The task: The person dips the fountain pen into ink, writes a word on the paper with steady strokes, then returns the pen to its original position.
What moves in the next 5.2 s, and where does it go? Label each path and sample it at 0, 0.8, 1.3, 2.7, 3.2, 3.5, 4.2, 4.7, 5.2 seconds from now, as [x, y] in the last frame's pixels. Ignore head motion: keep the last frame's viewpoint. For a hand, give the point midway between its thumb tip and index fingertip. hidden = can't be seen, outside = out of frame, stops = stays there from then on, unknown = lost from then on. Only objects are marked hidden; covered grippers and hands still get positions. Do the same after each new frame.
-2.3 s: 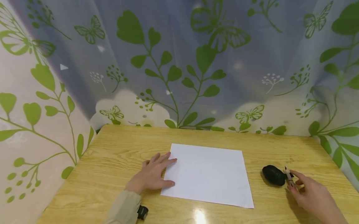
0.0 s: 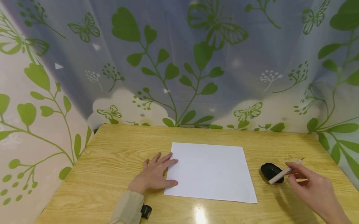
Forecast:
beige pen: [286, 172] [290, 163] [295, 162] [297, 180] [293, 179] [292, 178] [290, 177] [290, 178] [293, 174]
right hand: [281, 166] [283, 162] [285, 161] [277, 170] [274, 172] [273, 172] [271, 172] [271, 172] [272, 166]

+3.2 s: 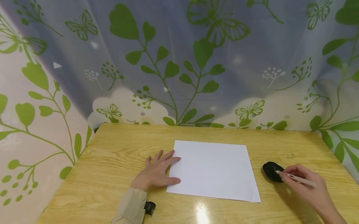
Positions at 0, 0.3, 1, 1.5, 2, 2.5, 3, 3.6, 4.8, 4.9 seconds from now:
beige pen: [296, 179] [295, 177] [293, 177] [292, 177] [295, 173] [292, 167] [274, 160] [250, 156] [217, 151] [215, 150]
right hand: [276, 171] [275, 171] [273, 171] [273, 171] [274, 165] [270, 157] [253, 152] [233, 148] [205, 146] [203, 146]

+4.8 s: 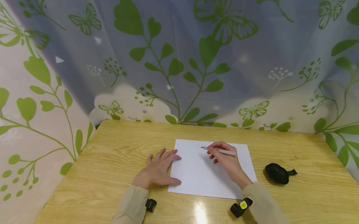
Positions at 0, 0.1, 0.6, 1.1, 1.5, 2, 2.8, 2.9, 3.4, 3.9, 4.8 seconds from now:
beige pen: [219, 151] [217, 150] [208, 150] [202, 150] [200, 151] [198, 152] [198, 152] [198, 152] [202, 153] [204, 153] [209, 154]
right hand: [207, 146] [205, 146] [197, 147] [192, 148] [190, 149] [188, 150] [189, 151] [190, 151] [192, 152] [195, 152] [199, 153]

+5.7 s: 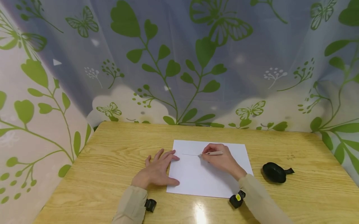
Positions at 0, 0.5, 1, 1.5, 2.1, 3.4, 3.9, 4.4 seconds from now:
beige pen: [211, 154] [216, 154] [219, 154] [221, 155] [226, 155] [237, 155] [240, 155] [242, 155]
right hand: [201, 153] [205, 153] [208, 154] [210, 154] [214, 155] [224, 155] [227, 155] [229, 155]

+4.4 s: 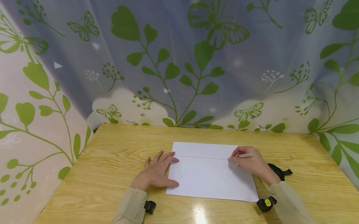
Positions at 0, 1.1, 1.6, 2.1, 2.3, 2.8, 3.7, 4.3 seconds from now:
beige pen: [241, 156] [248, 156] [251, 156] [253, 156] [252, 156] [242, 153] [223, 145] [222, 144]
right hand: [228, 156] [235, 156] [237, 156] [239, 156] [240, 156] [229, 151] [212, 143] [212, 142]

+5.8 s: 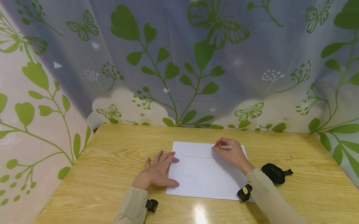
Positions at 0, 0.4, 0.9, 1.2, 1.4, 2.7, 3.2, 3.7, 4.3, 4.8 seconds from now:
beige pen: [223, 147] [223, 148] [224, 150] [224, 151] [224, 152] [224, 157] [224, 158] [224, 160] [224, 162] [224, 164]
right hand: [213, 145] [213, 147] [213, 149] [213, 150] [213, 150] [213, 155] [213, 156] [213, 158] [213, 160] [212, 162]

